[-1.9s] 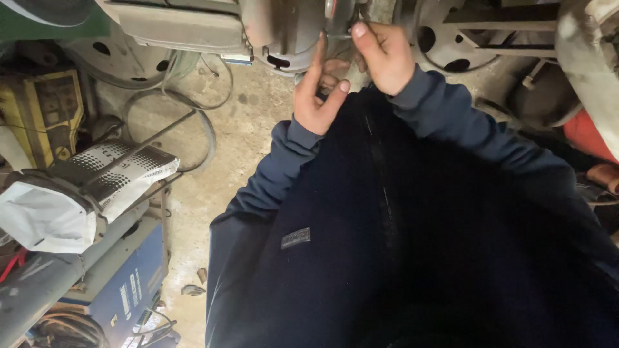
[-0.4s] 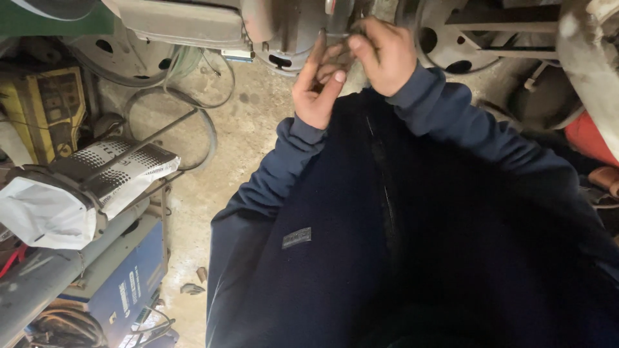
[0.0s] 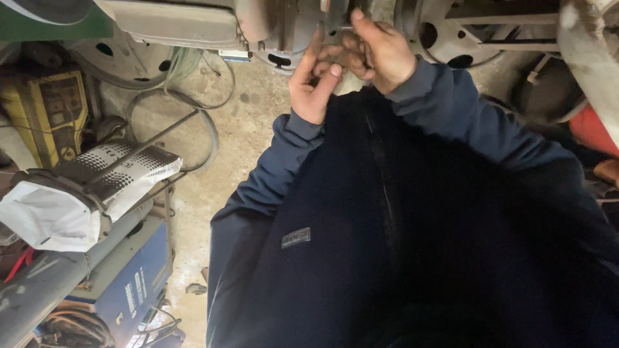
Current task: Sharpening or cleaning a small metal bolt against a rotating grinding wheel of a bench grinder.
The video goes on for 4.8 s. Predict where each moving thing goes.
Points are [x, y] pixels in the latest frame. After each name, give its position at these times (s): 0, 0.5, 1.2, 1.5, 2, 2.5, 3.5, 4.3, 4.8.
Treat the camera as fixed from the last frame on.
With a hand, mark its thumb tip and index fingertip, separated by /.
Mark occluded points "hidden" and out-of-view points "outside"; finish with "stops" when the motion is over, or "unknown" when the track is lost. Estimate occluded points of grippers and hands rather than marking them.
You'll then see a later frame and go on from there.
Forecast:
small steel hex bolt: [339, 30] [335, 56] [336, 61] [337, 62] [336, 41] [334, 37] [334, 36] [332, 34] [332, 31]
left hand: [338, 70]/[319, 31] [319, 66]/[316, 58] [334, 78]/[323, 45] [321, 68]/[320, 52] [321, 52]/[322, 45] [327, 49]/[317, 34] [329, 44]/[316, 28] stops
right hand: [359, 11]/[352, 48] [348, 39]/[360, 73] [338, 72]/[338, 62] [336, 73]/[340, 57] [345, 49]/[350, 35] [344, 41]/[348, 33] [354, 18]/[349, 52] [340, 33]/[344, 32] [348, 17]/[343, 45]

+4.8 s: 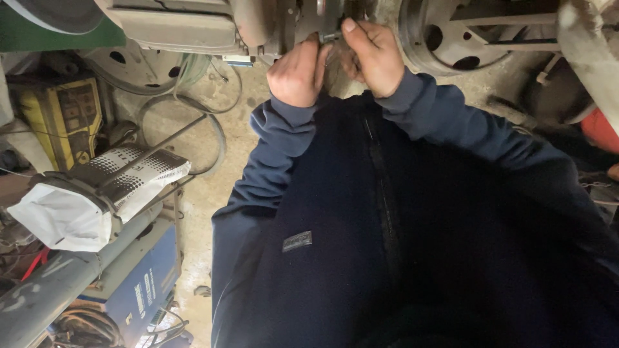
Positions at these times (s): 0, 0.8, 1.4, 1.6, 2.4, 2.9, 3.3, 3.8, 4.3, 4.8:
left hand: [329, 45]/[317, 34] [329, 46]/[321, 38] [331, 47]/[320, 40] [330, 47]/[321, 40] [332, 46]/[322, 45] [334, 46]/[324, 48] [333, 44]/[322, 53] [332, 48]/[326, 33] [326, 44]/[326, 35] [330, 45]/[329, 40]
right hand: [349, 22]/[344, 50] [339, 42]/[343, 41] [341, 39]/[347, 48] [341, 38]/[346, 50] [349, 24]/[351, 58] [351, 23]/[354, 59] [350, 25]/[358, 50] [348, 30]/[358, 58] [336, 40]/[340, 42] [345, 30]/[347, 56]

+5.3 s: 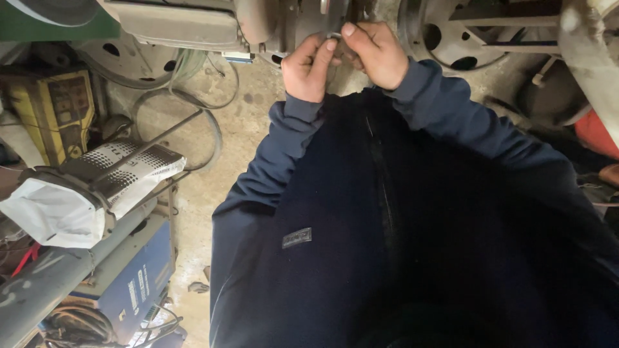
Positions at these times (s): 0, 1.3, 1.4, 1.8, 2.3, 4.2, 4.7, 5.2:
small steel hex bolt: [336, 36] [333, 47] [334, 44] [335, 48] [360, 95] hidden hidden hidden
small steel hex bolt: hidden hidden hidden hidden hidden outside outside [576, 92]
left hand: [331, 43]/[334, 37] [328, 50]/[328, 52] [328, 46]/[327, 52] [329, 51]/[329, 56] [359, 96]/[359, 75] [427, 108]/[408, 127] [420, 119]/[415, 117] [422, 118]/[421, 115]
right hand: [348, 27]/[350, 55] [332, 62]/[335, 71] [332, 57]/[336, 68] [332, 62]/[336, 73] [357, 109]/[373, 93] outside unknown

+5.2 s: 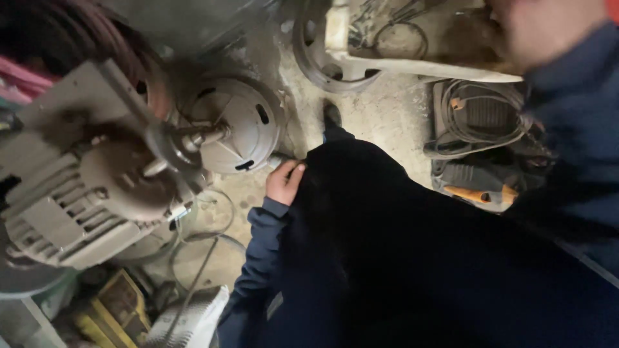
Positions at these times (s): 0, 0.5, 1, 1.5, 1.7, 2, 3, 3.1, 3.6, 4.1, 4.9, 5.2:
small steel hex bolt: [339, 108] [257, 172] [230, 173] [228, 166] [226, 165] [224, 165] [227, 162] [228, 165] [232, 178] [223, 168] [231, 172] [250, 182]
left hand: [301, 165]/[301, 163] [252, 179]/[250, 169] [255, 185]/[218, 175] [253, 178]/[217, 170] [252, 178]/[220, 167] [254, 176]/[221, 164] [247, 175]/[217, 166] [241, 177]/[220, 169] [233, 179]/[226, 177] [243, 176]/[213, 170] [235, 183]/[223, 173] [255, 180]/[229, 163]
right hand: [477, 29]/[498, 9] [269, 173]/[267, 157] [244, 169]/[240, 152] [239, 161]/[236, 145] [237, 160]/[236, 146] [232, 156]/[237, 151] [234, 136]/[247, 155] [235, 140]/[250, 157] [246, 178]/[243, 163] [233, 166]/[235, 150] [236, 148]/[257, 162] [244, 179]/[245, 169]

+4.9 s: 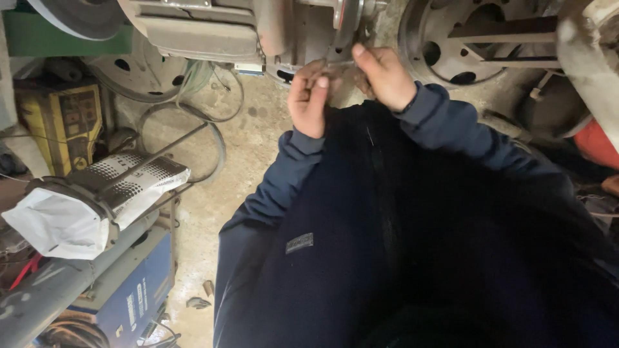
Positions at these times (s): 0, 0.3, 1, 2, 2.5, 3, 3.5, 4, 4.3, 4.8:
small steel hex bolt: [339, 65] [348, 89] [342, 77] [346, 53] [348, 49] [349, 55] [351, 52] [347, 49] [347, 47] [347, 64]
left hand: [324, 80]/[321, 61] [342, 94]/[334, 58] [337, 84]/[335, 59] [334, 63]/[343, 62] [330, 53]/[336, 72] [335, 60]/[345, 59] [333, 57]/[345, 58] [329, 49]/[337, 69] [325, 45]/[333, 69] [333, 69]/[344, 70]
right hand: [360, 47]/[361, 79] [344, 82]/[349, 74] [348, 91]/[348, 71] [356, 57]/[358, 56] [366, 38]/[360, 67] [360, 54]/[363, 63] [353, 60]/[356, 50] [361, 43]/[358, 63] [365, 34]/[357, 63] [360, 62]/[359, 73]

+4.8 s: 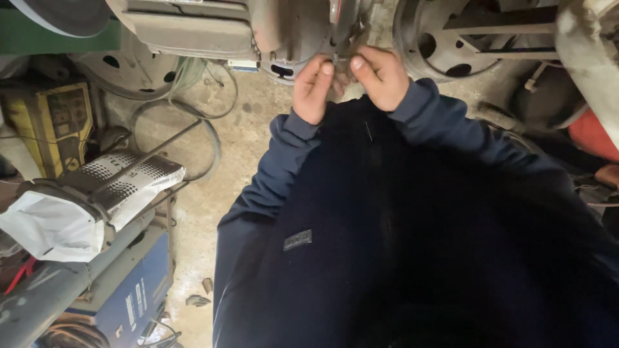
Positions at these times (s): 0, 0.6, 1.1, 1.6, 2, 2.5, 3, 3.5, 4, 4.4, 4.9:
small steel hex bolt: [342, 60] [345, 54] [343, 49] [341, 45] [344, 53] [342, 56] [343, 51] [342, 51] [338, 63] [336, 58] [368, 102]
left hand: [328, 66]/[340, 66] [325, 61]/[339, 63] [332, 56]/[341, 69] [331, 53]/[338, 68] [334, 55]/[341, 50] [328, 61]/[339, 55] [331, 60]/[339, 62] [335, 60]/[340, 65] [337, 62]/[332, 54] [333, 60]/[334, 55] [372, 110]/[374, 87]
right hand: [356, 58]/[355, 69] [346, 62]/[349, 48] [356, 49]/[350, 59] [358, 32]/[350, 65] [360, 36]/[357, 74] [347, 64]/[353, 47] [348, 57]/[356, 44] [348, 54]/[352, 51] [341, 71]/[334, 75] [337, 67]/[331, 72] [370, 103]/[377, 92]

